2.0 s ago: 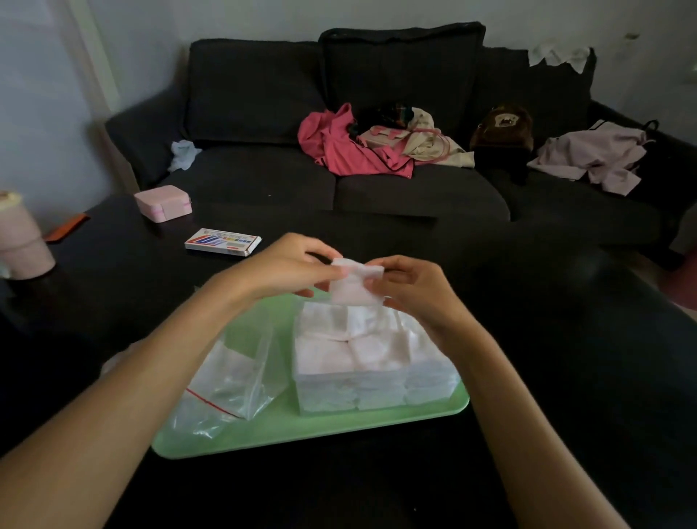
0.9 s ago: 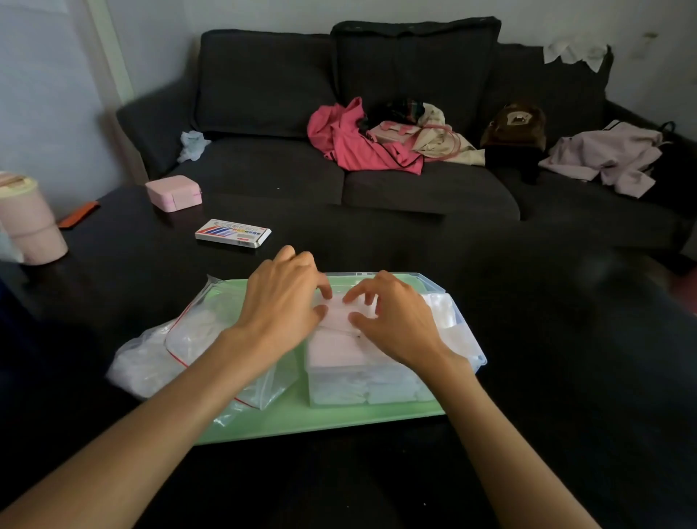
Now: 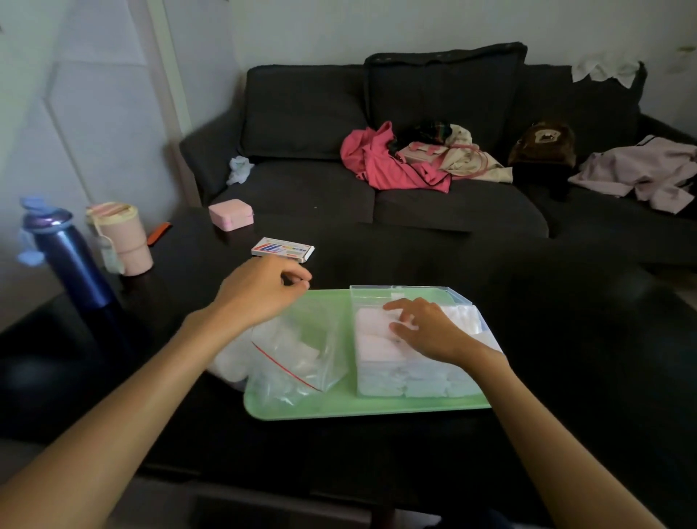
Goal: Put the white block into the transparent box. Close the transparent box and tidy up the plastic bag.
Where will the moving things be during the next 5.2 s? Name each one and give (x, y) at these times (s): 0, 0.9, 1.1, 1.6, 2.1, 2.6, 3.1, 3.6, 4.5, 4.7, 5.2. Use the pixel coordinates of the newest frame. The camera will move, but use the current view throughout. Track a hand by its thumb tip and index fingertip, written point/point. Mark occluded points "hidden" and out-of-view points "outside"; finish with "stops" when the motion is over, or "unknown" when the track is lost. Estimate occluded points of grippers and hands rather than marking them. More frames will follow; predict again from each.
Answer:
transparent plastic box with lid: (419, 356) (417, 360) (417, 360) (424, 342) (424, 349) (418, 347) (416, 346) (408, 294) (431, 294) (437, 291) (437, 291)
clear zip bag with white pads: (283, 354) (283, 354) (283, 354) (283, 354) (283, 354) (283, 354) (283, 354) (283, 354) (283, 354) (283, 354) (281, 330)
left hand: (308, 283)/(317, 279) (358, 287)/(361, 289) (363, 279)/(363, 276) (382, 293)/(395, 260) (394, 376)/(406, 313) (396, 370)/(422, 318) (392, 365)/(419, 315) (378, 298)/(393, 255) (334, 259)/(333, 253) (269, 298)/(246, 315) (274, 279)/(280, 279)
right hand: (390, 322)/(381, 307) (451, 291)/(441, 305) (446, 277)/(439, 285) (481, 296)/(472, 268) (485, 395)/(472, 328) (424, 364)/(445, 325) (432, 348)/(444, 304) (450, 278)/(457, 277) (465, 262)/(468, 258) (352, 290)/(359, 290) (328, 276)/(298, 243)

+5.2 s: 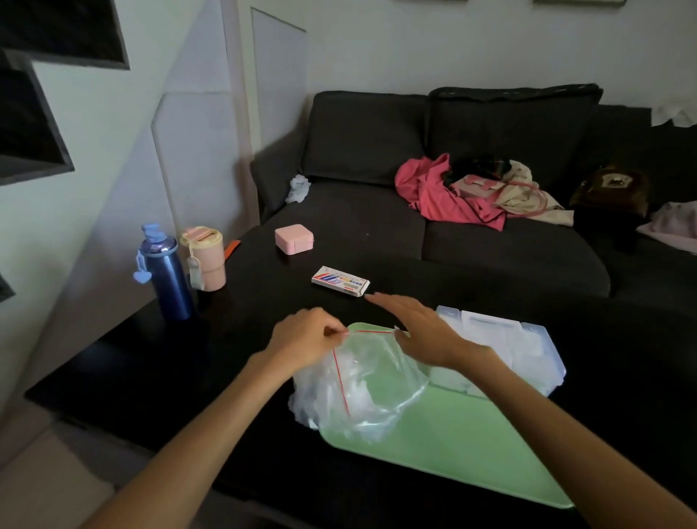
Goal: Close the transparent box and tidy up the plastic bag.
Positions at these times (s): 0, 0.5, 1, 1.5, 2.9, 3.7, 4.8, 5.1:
clear zip bag with white pads: (354, 382) (357, 370) (302, 362) (287, 366) (272, 372) (279, 371) (284, 368) (286, 372)
left hand: (348, 329)/(351, 328) (312, 426)/(317, 358) (258, 350)/(263, 334) (247, 342)/(249, 330) (266, 331)/(265, 320) (270, 344)/(270, 336) (289, 336)/(292, 326) (291, 344)/(297, 334)
right hand: (396, 330)/(370, 295) (408, 333)/(405, 342) (369, 359)/(366, 348) (354, 318)/(350, 284) (272, 326)/(275, 323) (282, 340)/(281, 336) (304, 348)/(303, 343) (308, 344)/(307, 347)

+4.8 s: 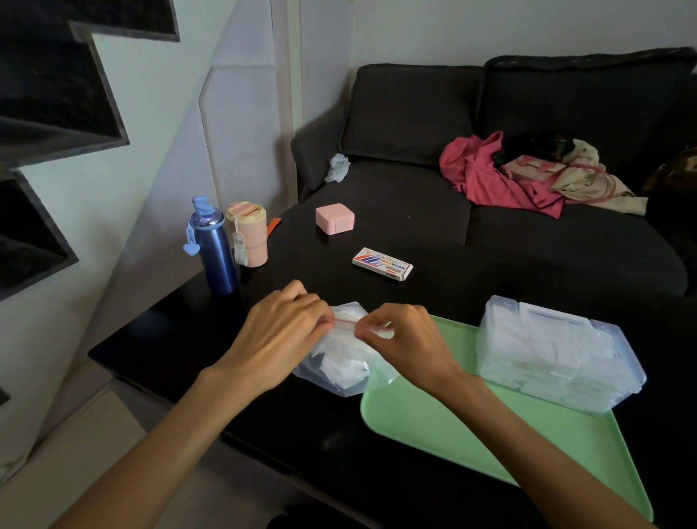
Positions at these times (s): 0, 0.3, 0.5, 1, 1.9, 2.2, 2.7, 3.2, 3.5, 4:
clear zip bag with white pads: (344, 351) (346, 356) (344, 357) (346, 355) (446, 231) (425, 347) (421, 372) (411, 379) (407, 377) (415, 370)
left hand: (340, 317)/(342, 306) (341, 325)/(346, 315) (346, 330)/(350, 321) (336, 334)/(344, 321) (432, 175)/(461, 161) (390, 394)/(412, 393) (417, 430)/(408, 429) (406, 290)/(396, 298) (398, 295)/(389, 296) (399, 410)/(399, 319)
right hand: (353, 330)/(352, 325) (357, 326)/(356, 329) (350, 331)/(348, 334) (365, 331)/(361, 333) (519, 199)/(511, 178) (457, 412)/(436, 398) (429, 380)/(427, 328) (432, 420)/(424, 330) (434, 420)/(424, 333) (437, 422)/(423, 336)

